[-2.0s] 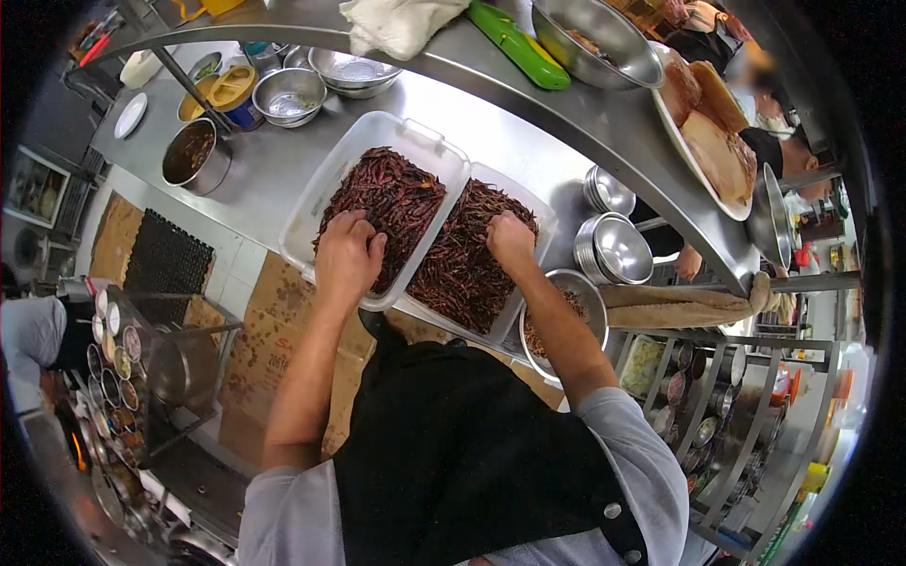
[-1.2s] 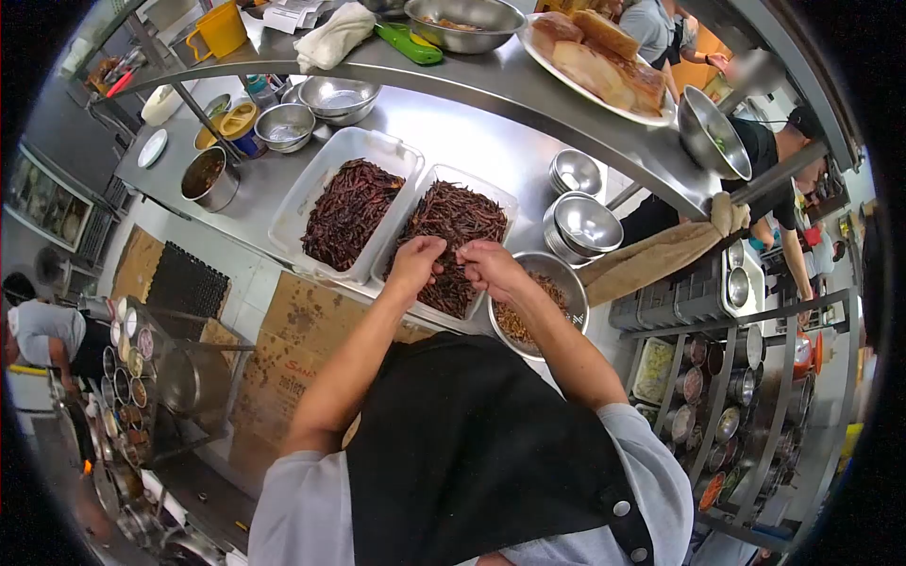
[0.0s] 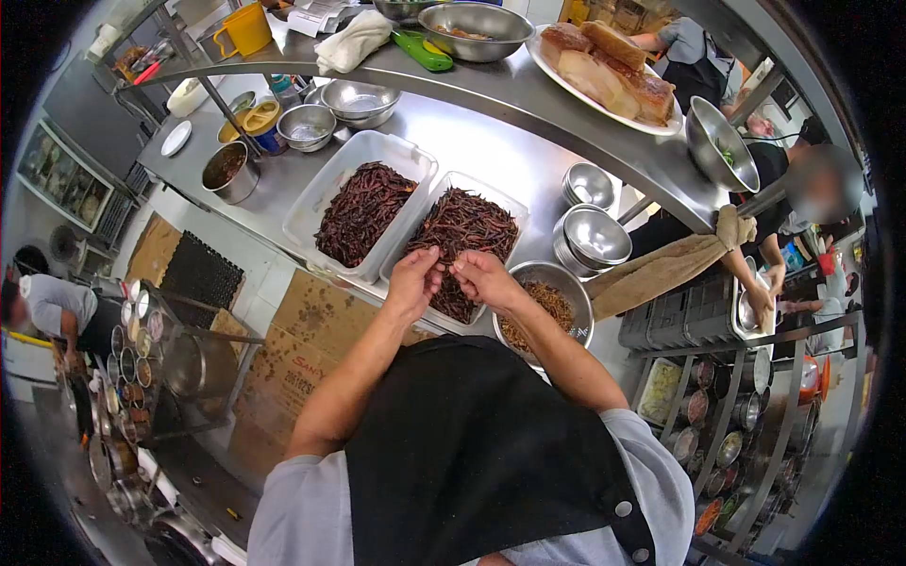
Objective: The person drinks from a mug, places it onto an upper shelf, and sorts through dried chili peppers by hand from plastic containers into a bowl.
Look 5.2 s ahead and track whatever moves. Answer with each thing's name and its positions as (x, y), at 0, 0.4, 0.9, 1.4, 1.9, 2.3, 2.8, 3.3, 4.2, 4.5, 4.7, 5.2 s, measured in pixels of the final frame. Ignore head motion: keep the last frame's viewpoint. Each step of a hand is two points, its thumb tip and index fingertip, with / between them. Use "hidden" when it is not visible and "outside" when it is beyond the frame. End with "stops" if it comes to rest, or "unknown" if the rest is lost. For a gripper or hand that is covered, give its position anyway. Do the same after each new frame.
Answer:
handful of dried red chili peppers: (442, 266) (443, 270) (435, 275) (443, 275) (451, 270) (428, 251) (419, 269) (405, 282) hidden hidden hidden hidden
left hand: (434, 249)/(436, 258) (436, 253)/(438, 260) (431, 257)/(436, 261) (448, 256)/(447, 262) (458, 254)/(456, 262) (420, 251)/(422, 246) (414, 256)/(415, 264) (406, 265)/(403, 277) (344, 220)/(340, 216) stops
right hand: (454, 262)/(455, 274) (455, 268)/(457, 278) (451, 275)/(451, 285) (453, 279)/(453, 288) (464, 278)/(460, 279) (434, 259)/(438, 262) (421, 276)/(422, 281) (409, 285)/(405, 295) (510, 272)/(509, 265) (463, 237)/(458, 229) (467, 244)/(469, 243) (457, 212)/(463, 201)

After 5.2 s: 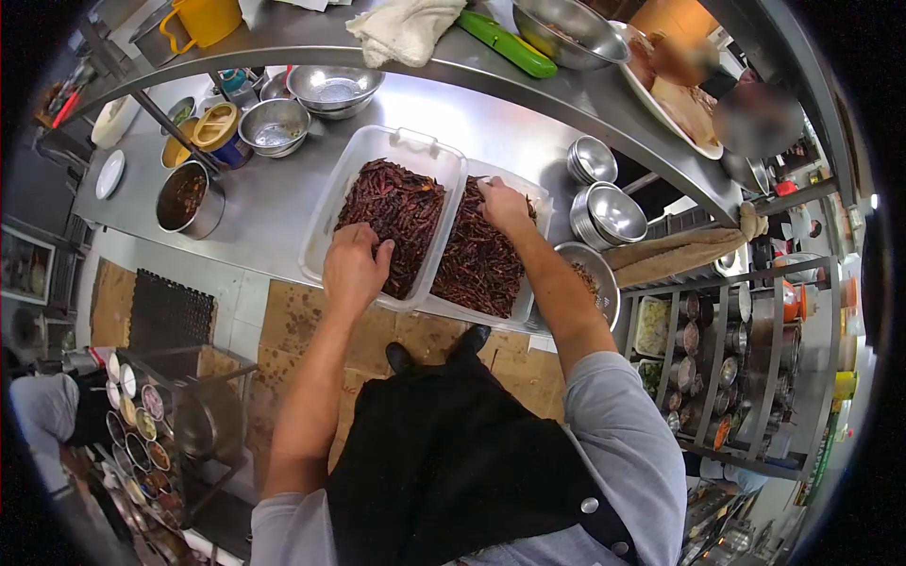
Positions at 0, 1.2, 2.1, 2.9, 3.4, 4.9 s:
handful of dried red chili peppers: hidden (513, 276) (512, 286) (506, 284) (504, 284) (532, 303)
left hand: (386, 243)/(373, 243) (504, 261)/(506, 263) (498, 272)/(502, 278) (500, 266)/(500, 273) (506, 279)/(505, 272) (528, 288)/(529, 292)
right hand: (482, 205)/(485, 192) (523, 274)/(524, 283) (517, 278)/(516, 289) (520, 280)/(517, 291) (514, 289)/(517, 299) (537, 308)/(533, 310)

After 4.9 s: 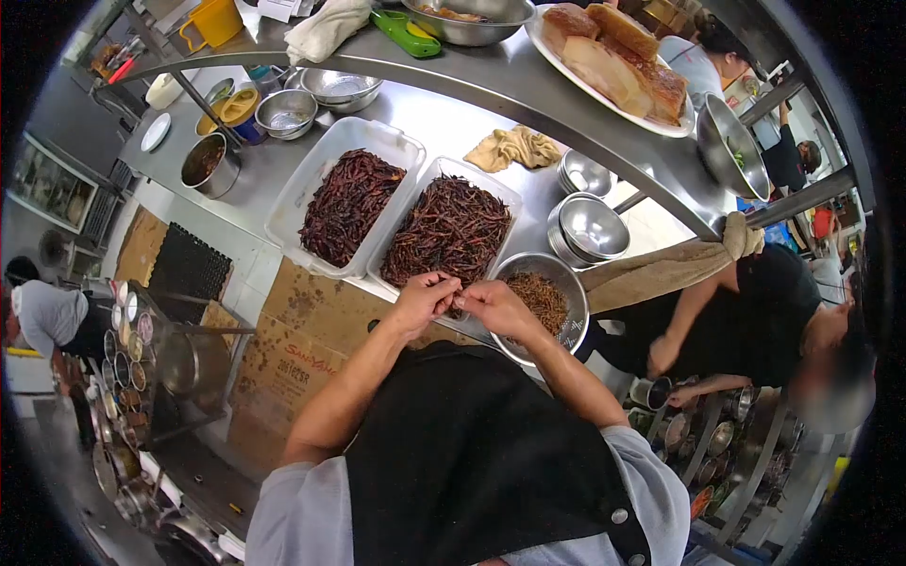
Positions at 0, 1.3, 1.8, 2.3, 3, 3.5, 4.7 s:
deep translucent plastic container of dried chilies: (345, 198) (331, 193) (322, 180) (320, 181) (332, 184) stops
handful of dried red chili peppers: (457, 297) hidden hidden hidden (436, 247) (439, 266) (439, 270)
left hand: (455, 281)/(458, 286) (333, 217)/(322, 215) (313, 198)/(303, 196) (311, 199)/(302, 196) (406, 246)/(408, 252) (429, 257)/(432, 263) (426, 260)/(433, 257)
right hand: (459, 303)/(459, 306) (465, 211)/(469, 210) (452, 188)/(455, 183) (446, 197)/(451, 195) (442, 244)/(441, 245) (450, 265)/(447, 268) (447, 272)/(446, 279)

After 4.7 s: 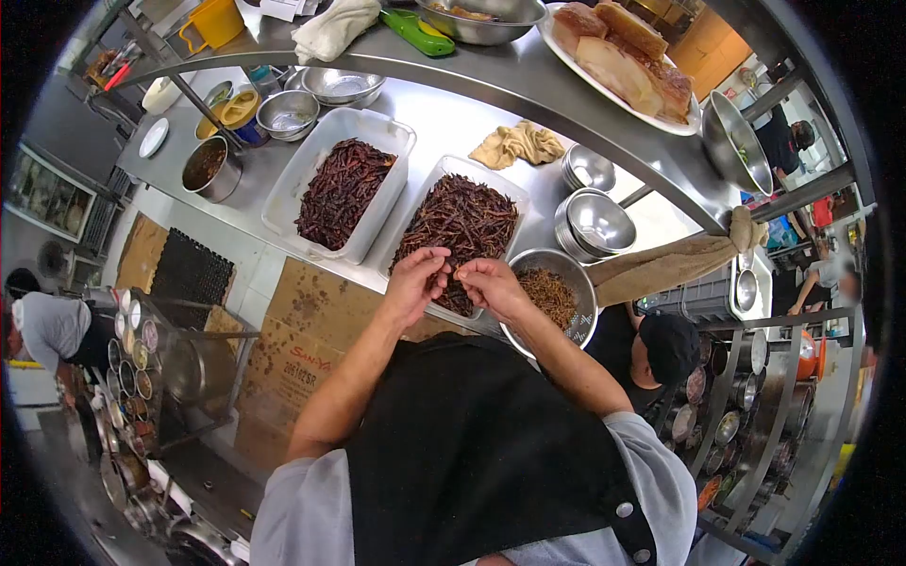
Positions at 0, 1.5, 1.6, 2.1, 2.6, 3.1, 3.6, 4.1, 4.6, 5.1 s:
handful of dried red chili peppers: (452, 269) hidden hidden hidden (473, 234) (453, 253) (448, 266) (450, 271) (453, 266) (456, 261)
left hand: (439, 259)/(445, 256) (339, 203)/(327, 201) (339, 202)/(327, 201) (341, 204)/(330, 202) (436, 246)/(435, 240) (448, 257)/(448, 252) (446, 268)/(445, 267) (446, 265)/(443, 267) (442, 264)/(445, 266) (458, 271)/(452, 269)
right hand: (460, 271)/(458, 278) (474, 215)/(480, 206) (471, 216)/(478, 205) (475, 204)/(481, 204) (474, 233)/(479, 240) (460, 248)/(458, 256) (449, 254)/(448, 262) (455, 266)/(457, 276) (458, 262)/(457, 268) (462, 245)/(458, 252)

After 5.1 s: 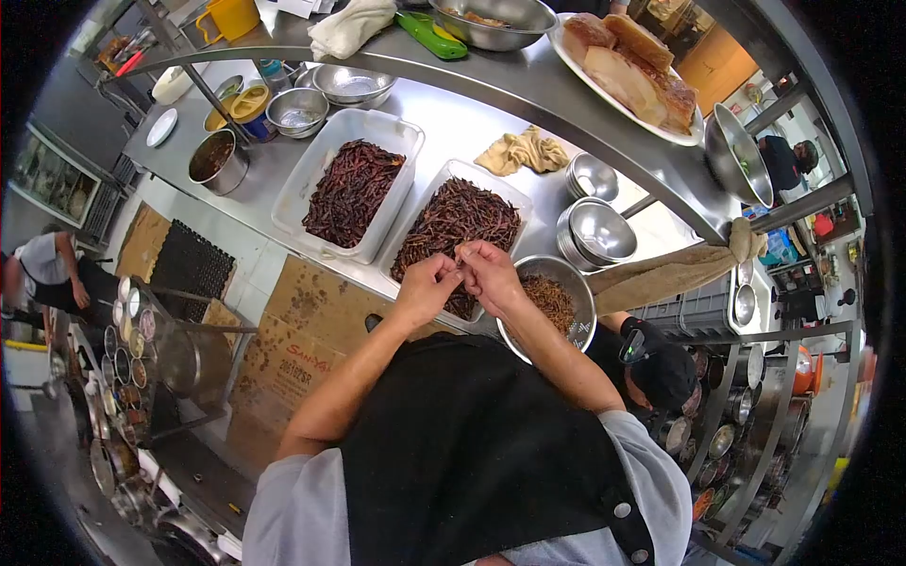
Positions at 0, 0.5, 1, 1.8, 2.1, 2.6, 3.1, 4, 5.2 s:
left hand: (460, 272)/(454, 270) (454, 273)/(448, 273) (441, 238)/(441, 238) (348, 198)/(337, 201) (348, 197)/(336, 201) (429, 243)/(425, 237) (439, 261)/(438, 261) (424, 257)/(427, 260) (406, 240)/(408, 240)
right hand: (465, 247)/(461, 254) (476, 253)/(471, 258) (521, 263)/(517, 272) (463, 242)/(477, 247) (472, 233)/(475, 235) (455, 252)/(456, 257) (467, 259)/(463, 263) (460, 259)/(458, 264) (517, 300)/(517, 297)

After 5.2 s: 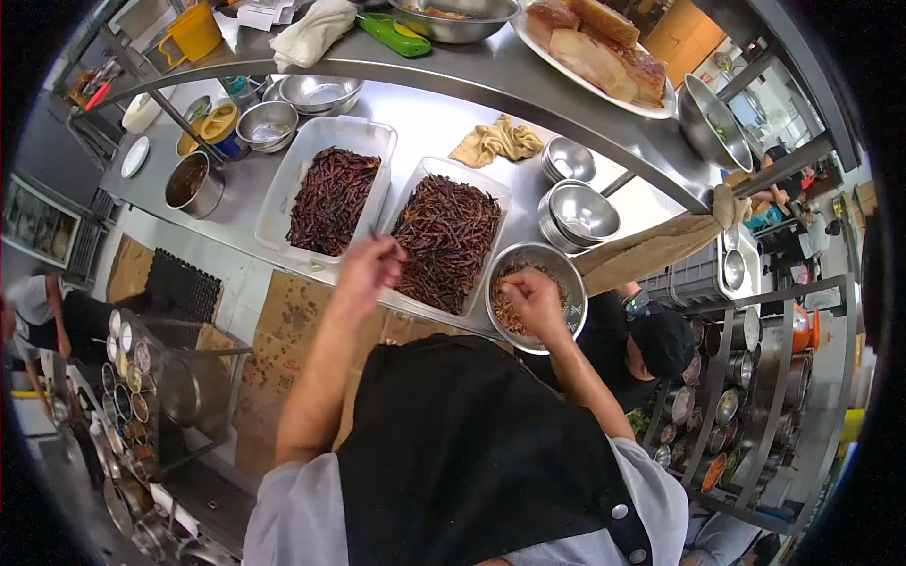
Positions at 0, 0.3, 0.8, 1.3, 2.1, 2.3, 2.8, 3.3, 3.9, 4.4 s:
deep translucent plastic container of dried chilies: (327, 191) (327, 191) (323, 191) (313, 190) (296, 189) stops
handful of dried red chili peppers: hidden hidden hidden hidden hidden hidden (435, 247) (429, 249) (416, 244) (427, 256)
left hand: (389, 242)/(391, 242) (318, 207)/(313, 202) (318, 211)/(307, 213) (294, 204)/(282, 206) (278, 201)/(267, 203) (279, 203)/(268, 205) (360, 235)/(357, 231) (414, 248)/(419, 246) (405, 240)/(405, 248) (422, 252)/(423, 252)
right hand: (507, 289)/(506, 286) (502, 273)/(501, 268) (443, 243)/(445, 243) (458, 210)/(463, 213) (424, 223)/(431, 228) (410, 227)/(421, 232) (433, 241)/(438, 256) (437, 249)/(440, 260) (422, 251)/(425, 261) (431, 260)/(440, 269)

